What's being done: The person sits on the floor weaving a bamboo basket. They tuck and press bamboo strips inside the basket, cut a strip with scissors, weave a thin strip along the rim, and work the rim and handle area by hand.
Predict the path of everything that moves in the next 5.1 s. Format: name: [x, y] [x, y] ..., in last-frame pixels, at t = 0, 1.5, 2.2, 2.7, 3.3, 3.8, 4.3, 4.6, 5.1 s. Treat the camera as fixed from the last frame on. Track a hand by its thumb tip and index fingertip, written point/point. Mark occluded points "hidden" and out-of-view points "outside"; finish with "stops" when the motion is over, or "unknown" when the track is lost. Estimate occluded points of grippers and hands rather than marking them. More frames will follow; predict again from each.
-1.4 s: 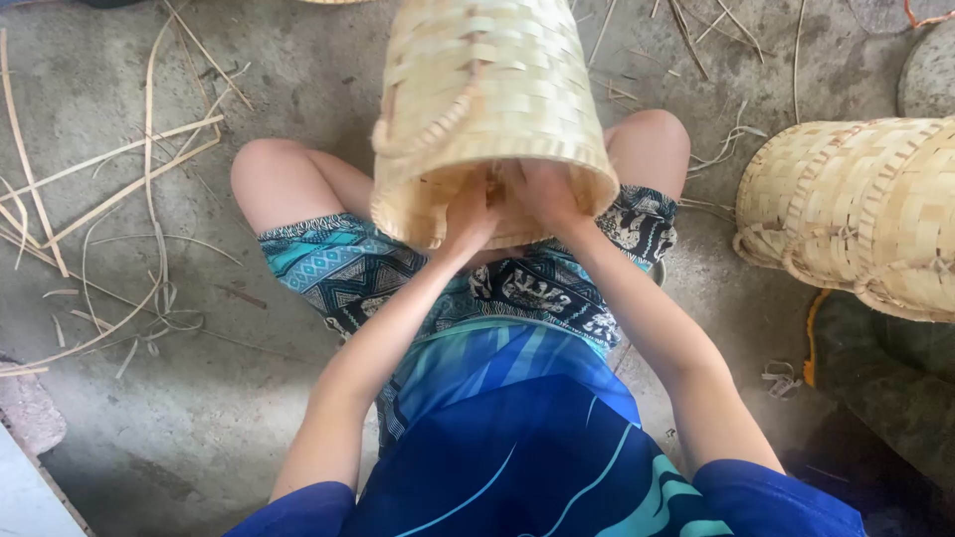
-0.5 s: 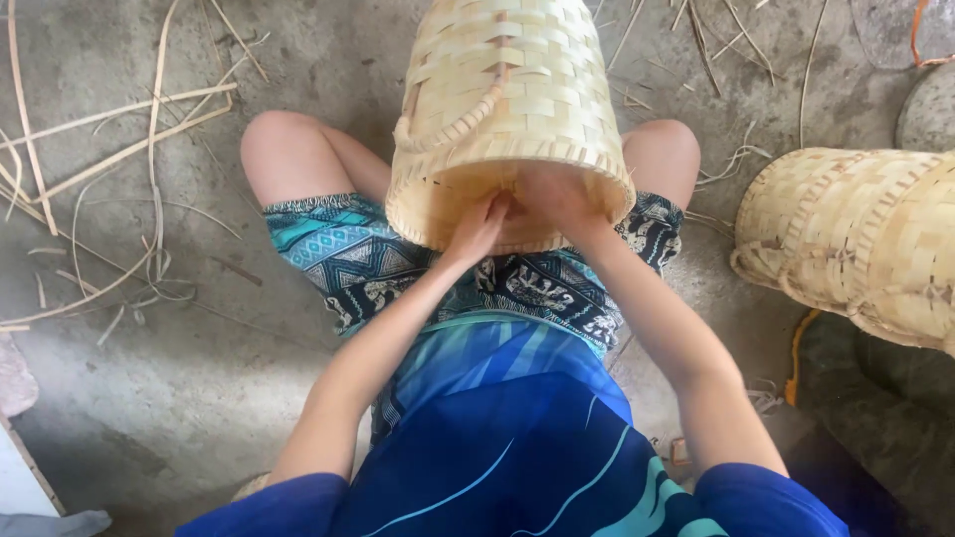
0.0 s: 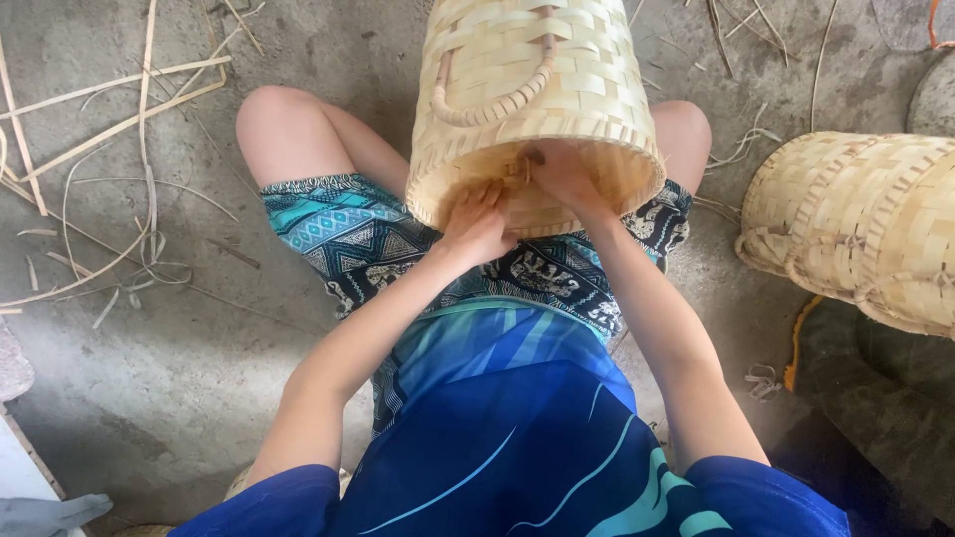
woven bamboo basket with handles: [533, 113] [529, 117] [529, 118] [528, 117] [529, 115] [531, 107] [556, 104] [583, 90] [579, 103]
left hand: [508, 239]/[504, 188] [487, 228]/[505, 187] [483, 226]/[503, 187] [485, 226]/[504, 185] [487, 222]/[502, 186] [485, 224]/[505, 183] [490, 217]/[506, 187] [508, 208]/[517, 195] [509, 215]/[520, 192]

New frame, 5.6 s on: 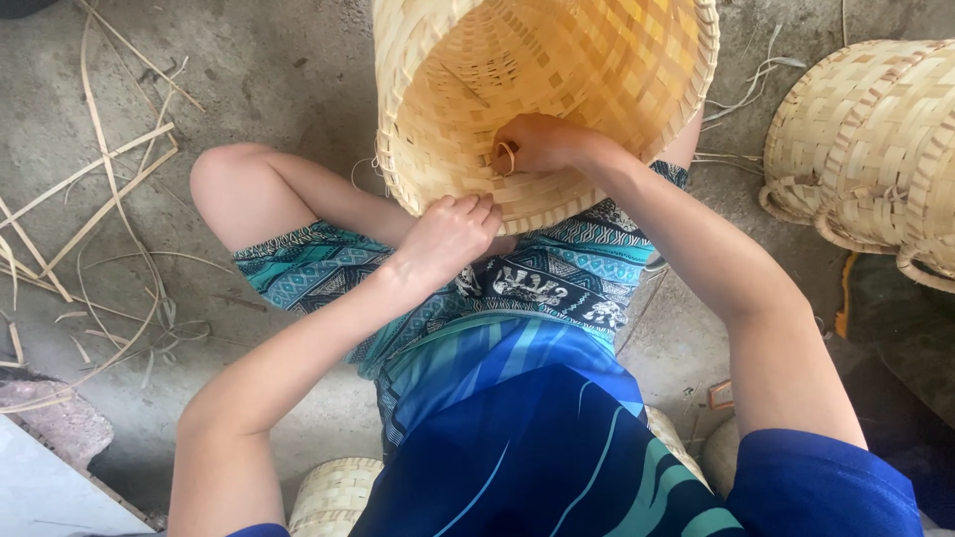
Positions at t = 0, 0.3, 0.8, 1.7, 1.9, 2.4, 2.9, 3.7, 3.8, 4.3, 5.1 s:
woven bamboo basket with handles: [542, 92] [552, 95] [559, 91] [562, 94] [565, 94] [554, 91] [554, 96] [561, 98] [565, 99] [563, 101] [441, 15]
left hand: [489, 237]/[486, 215] [480, 228]/[486, 210] [480, 223]/[485, 209] [481, 221]/[488, 208] [483, 222]/[491, 212] [478, 225]/[486, 209] [474, 230]/[490, 202] [476, 227]/[489, 203] [477, 228]/[490, 205] [478, 226]/[488, 207] [503, 134]/[483, 133]
right hand: [499, 167]/[502, 162] [500, 170]/[501, 163] [496, 166]/[495, 160] [494, 164]/[493, 159] [500, 167]/[495, 161] [490, 167]/[489, 160] [499, 166]/[500, 159] [496, 169]/[497, 162] [497, 172]/[496, 165] [498, 172]/[495, 164] [677, 218]/[688, 228]

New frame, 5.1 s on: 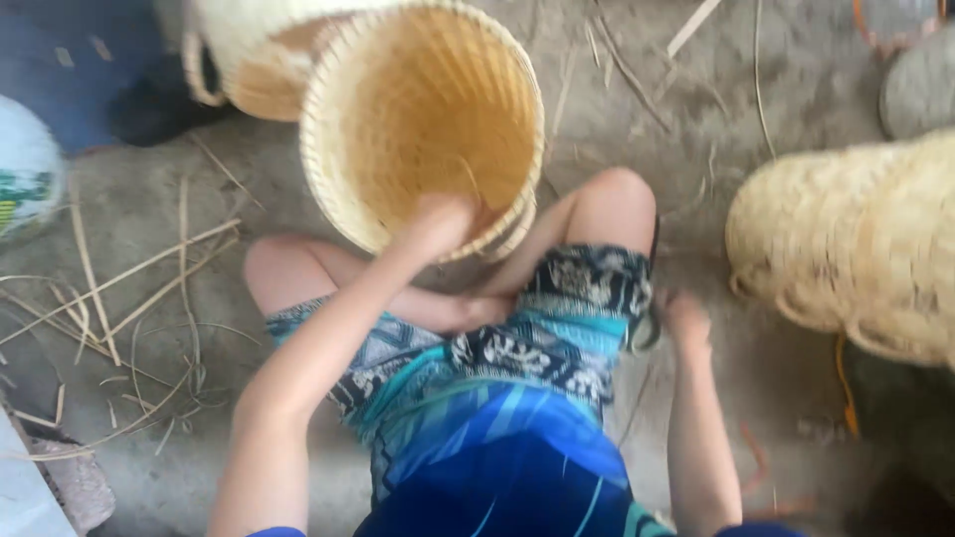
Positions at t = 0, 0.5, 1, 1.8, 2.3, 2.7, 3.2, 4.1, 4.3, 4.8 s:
woven bamboo basket with handles: [424, 131] [426, 140] [405, 114] [408, 111] [408, 111] [408, 111] [408, 111] [481, 126] [493, 123] [500, 129]
large metal scissors: [649, 306] [651, 305] [648, 308] [581, 255] [578, 256] [573, 253] [671, 246] [636, 234] stops
short bamboo strip piece: [470, 176] [507, 165] [519, 163] [536, 173] [539, 184] [529, 179] hidden hidden hidden hidden
left hand: [485, 215]/[471, 216] [502, 196]/[506, 195] [515, 180]/[515, 171] [541, 179]/[541, 170] [541, 195]/[539, 189] [536, 190]/[536, 184] [534, 197]/[528, 169] [532, 306]/[534, 289] [508, 273]/[525, 287] [515, 266]/[529, 273]
right hand: [660, 290]/[674, 299] [634, 311]/[657, 304] [634, 290]/[658, 272] [581, 281]/[604, 274] [570, 279]/[595, 265] [565, 283]/[598, 254] [636, 259]/[646, 275] [514, 188]/[508, 179] [515, 209]/[509, 208] [519, 218]/[520, 212]

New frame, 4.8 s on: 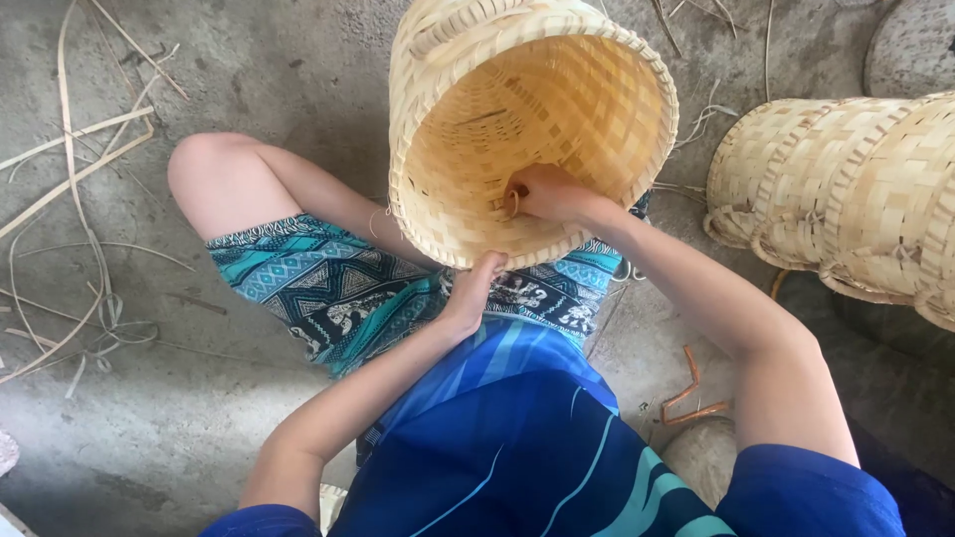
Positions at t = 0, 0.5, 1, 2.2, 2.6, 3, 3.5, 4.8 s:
woven bamboo basket with handles: [530, 131] [532, 134] [546, 139] [567, 135] [542, 142] [516, 135] [500, 144] [508, 131]
left hand: [498, 258]/[510, 265] [499, 259]/[510, 264] [498, 258]/[509, 263] [515, 259]/[515, 264] [463, 265]/[467, 247] [479, 270]/[474, 227] [488, 273]/[505, 196] [526, 282]/[518, 237]
right hand: [509, 208]/[509, 199] [509, 208]/[509, 209] [509, 212]/[510, 204] [498, 205]/[505, 203] [500, 197]/[507, 186] [513, 219]/[514, 210] [521, 271]/[507, 254] [536, 233]/[540, 231]

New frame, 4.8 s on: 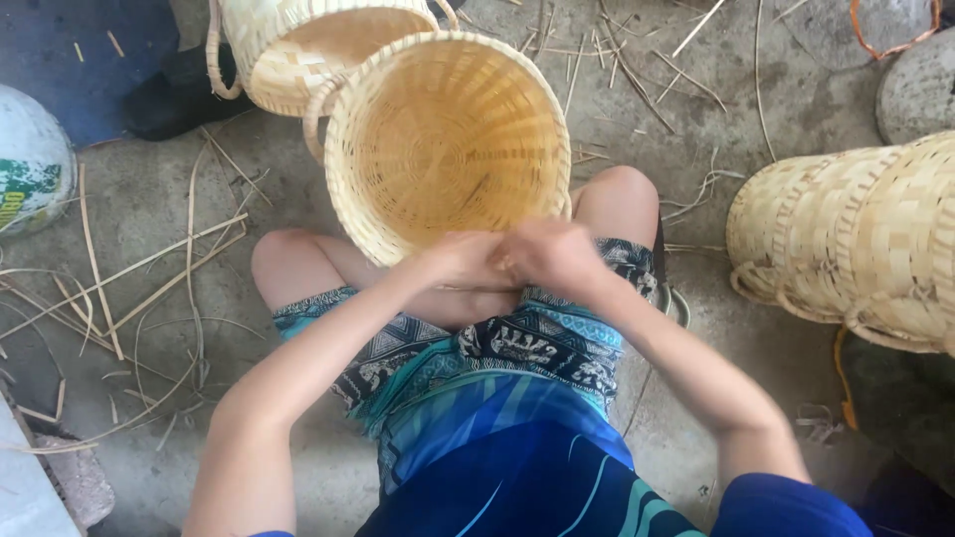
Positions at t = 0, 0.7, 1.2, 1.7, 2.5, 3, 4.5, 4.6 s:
woven bamboo basket with handles: [446, 152] [469, 184] [377, 176] [451, 173] [355, 141] [326, 147] stops
long thin bamboo strip: [697, 28] [697, 28] [697, 28] [697, 28] [697, 28] [697, 28] [583, 27] [574, 30]
left hand: [517, 295]/[512, 259] [387, 227]/[402, 221] [477, 275]/[469, 255] [513, 270]/[514, 253] [490, 201]/[479, 201] [516, 258]/[504, 213] [494, 252]/[496, 272] [492, 249]/[495, 267]
right hand: [516, 248]/[519, 246] [654, 288]/[671, 285] [588, 138]/[593, 126] [416, 161]/[406, 155] [398, 140]/[398, 147] [506, 117]/[493, 138] [493, 175]/[481, 184] [495, 187]/[483, 195]

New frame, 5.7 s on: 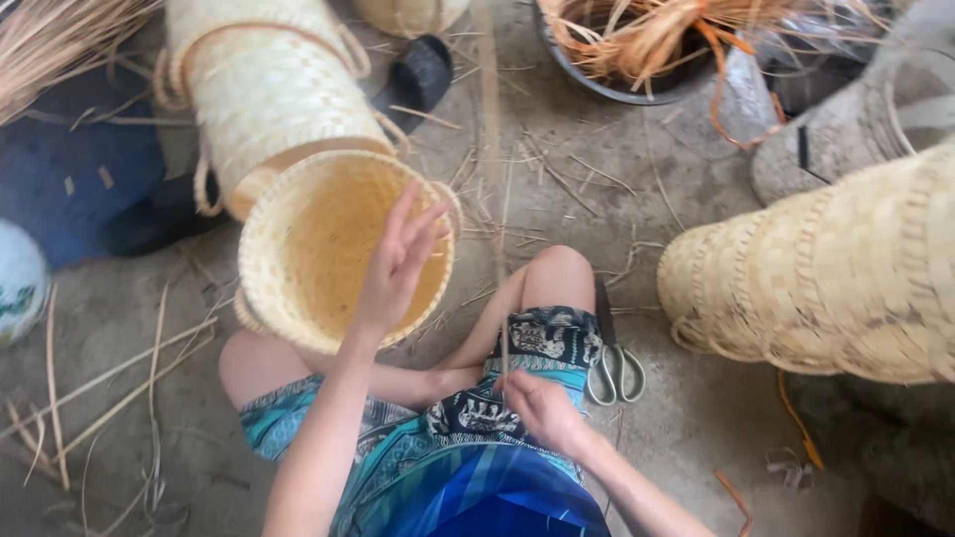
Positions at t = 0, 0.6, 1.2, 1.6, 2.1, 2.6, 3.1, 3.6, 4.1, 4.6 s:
tied bundle of orange strips: [657, 30] [657, 30] [657, 30] [675, 4] [700, 17] [708, 52] stops
left hand: [430, 237]/[420, 191] [532, 383]/[541, 375] [472, 363]/[468, 383] [465, 389]/[462, 405] [466, 374]/[463, 394] [507, 338]/[504, 330] [555, 339]/[548, 313] [532, 400]/[538, 373] [516, 403]/[517, 371] [437, 405]/[431, 367]
right hand: [510, 388]/[500, 384] outside/[726, 8] [626, 92]/[629, 95] [621, 84]/[629, 91] [561, 158]/[559, 165] [603, 175]/[597, 183] [674, 150]/[677, 146] [691, 141]/[700, 147] [693, 139]/[700, 141] [675, 132]/[683, 148]

